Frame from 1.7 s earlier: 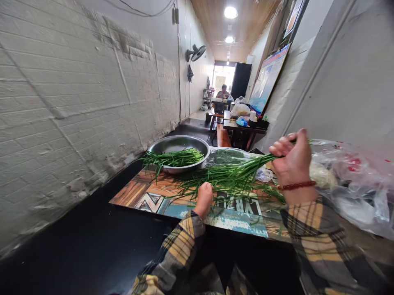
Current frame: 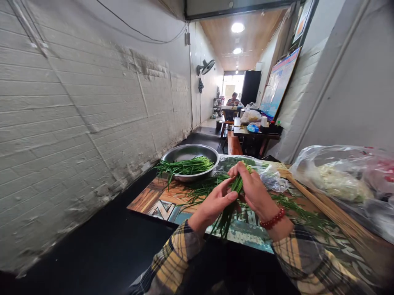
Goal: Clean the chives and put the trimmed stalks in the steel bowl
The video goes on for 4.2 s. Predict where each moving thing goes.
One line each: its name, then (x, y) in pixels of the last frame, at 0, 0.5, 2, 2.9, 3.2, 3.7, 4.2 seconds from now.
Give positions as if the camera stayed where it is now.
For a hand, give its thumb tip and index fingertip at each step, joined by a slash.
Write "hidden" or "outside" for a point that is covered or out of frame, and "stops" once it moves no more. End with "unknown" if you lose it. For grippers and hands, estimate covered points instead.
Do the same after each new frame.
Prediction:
bunch of green chives: (233, 199) (200, 176) (197, 162) stops
left hand: (240, 191)/(242, 178) (211, 176)/(206, 178) (234, 207)/(236, 190) (226, 203)/(231, 196) (235, 225)/(243, 212) (217, 205)/(220, 200) (218, 209)/(222, 204)
right hand: (239, 162)/(235, 176) (223, 190)/(221, 189) (228, 206)/(225, 201) (235, 213)/(232, 206) (251, 220)/(245, 207) (260, 198)/(256, 197) (237, 196)/(238, 199)

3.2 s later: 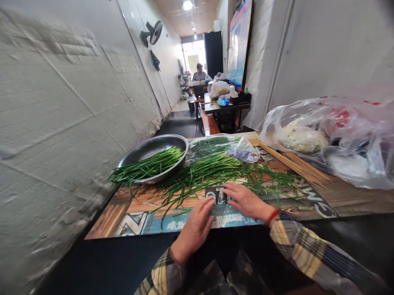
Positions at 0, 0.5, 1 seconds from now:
left hand: (211, 216)/(217, 200) (192, 201)/(194, 193) (193, 205)/(197, 198)
right hand: (229, 201)/(221, 191) (233, 178)/(230, 178) (213, 182)/(214, 185)

